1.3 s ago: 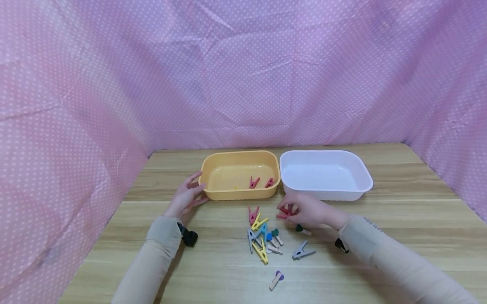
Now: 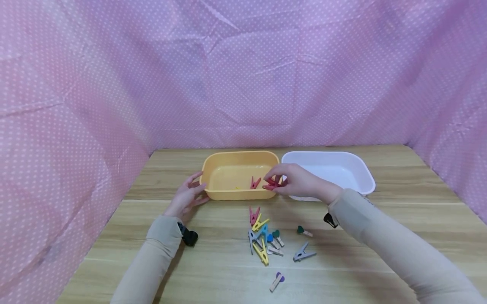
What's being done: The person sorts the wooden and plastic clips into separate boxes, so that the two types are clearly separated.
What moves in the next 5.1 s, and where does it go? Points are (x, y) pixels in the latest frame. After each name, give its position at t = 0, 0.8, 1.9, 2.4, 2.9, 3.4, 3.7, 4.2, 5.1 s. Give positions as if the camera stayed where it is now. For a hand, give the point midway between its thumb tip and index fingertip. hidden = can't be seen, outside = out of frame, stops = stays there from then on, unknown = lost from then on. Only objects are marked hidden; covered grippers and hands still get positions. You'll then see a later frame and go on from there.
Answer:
red plastic clip: (272, 184) (259, 157) (242, 167) (239, 171) (243, 185) stops
right hand: (267, 188) (255, 160) (239, 168) (237, 173) (237, 171) (238, 175) (245, 181) (262, 199) (265, 215)

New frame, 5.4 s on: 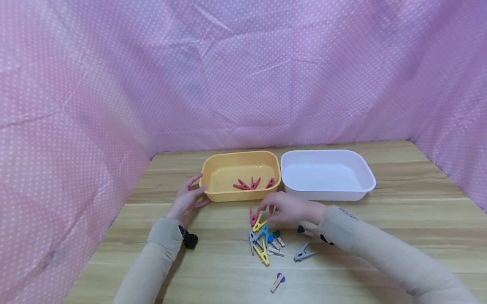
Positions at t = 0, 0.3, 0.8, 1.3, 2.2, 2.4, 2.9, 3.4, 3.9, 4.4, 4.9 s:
yellow plastic clip: (259, 224) (259, 224) (259, 225) (259, 225) (259, 225) (260, 223) (262, 218) (265, 214) (265, 204) (264, 189) (260, 168)
right hand: (260, 219) (259, 222) (258, 226) (258, 226) (260, 224) (261, 222) (265, 218) (269, 215) (271, 204) (270, 189) (267, 169)

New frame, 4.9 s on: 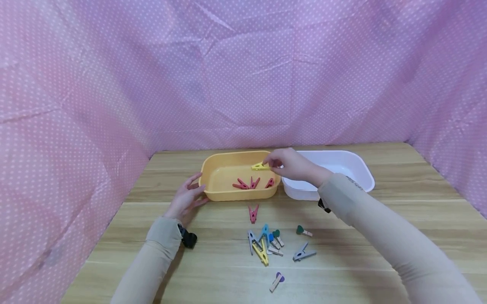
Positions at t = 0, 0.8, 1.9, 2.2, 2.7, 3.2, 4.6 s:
yellow plastic clip: (260, 166) (256, 149) (251, 153) (255, 169) stops
right hand: (267, 168) (262, 152) (256, 157) (256, 158) (256, 158) (253, 160) (268, 182)

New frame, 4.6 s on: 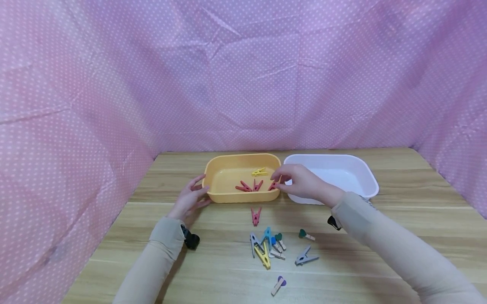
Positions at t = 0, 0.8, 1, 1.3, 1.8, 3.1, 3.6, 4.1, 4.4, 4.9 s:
right hand: (272, 186) (277, 193) (276, 198) (272, 209) (265, 222) (257, 239) (258, 244) stops

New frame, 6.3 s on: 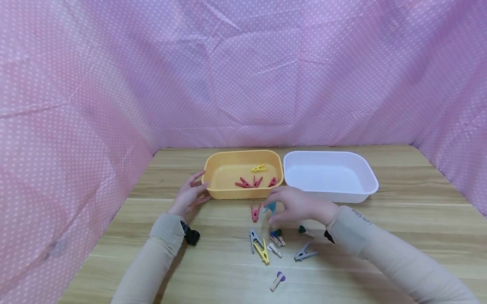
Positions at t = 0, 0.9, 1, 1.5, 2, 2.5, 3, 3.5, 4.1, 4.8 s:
blue plastic clip: (270, 207) (272, 175) (270, 171) (268, 158) (267, 152) (265, 155) (264, 164) (267, 175) stops
right hand: (264, 217) (266, 183) (265, 179) (262, 165) (261, 158) (260, 161) (260, 164) (260, 162) (261, 178) (264, 204)

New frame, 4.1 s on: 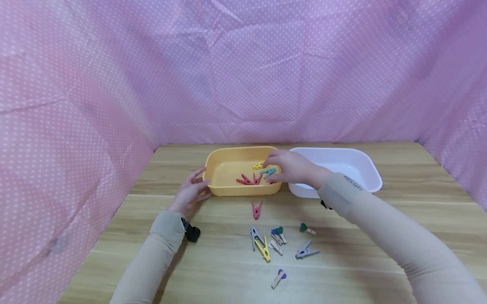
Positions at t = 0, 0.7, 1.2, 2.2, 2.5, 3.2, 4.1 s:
right hand: (263, 177) (267, 203) (277, 215) (306, 248) (308, 255) stops

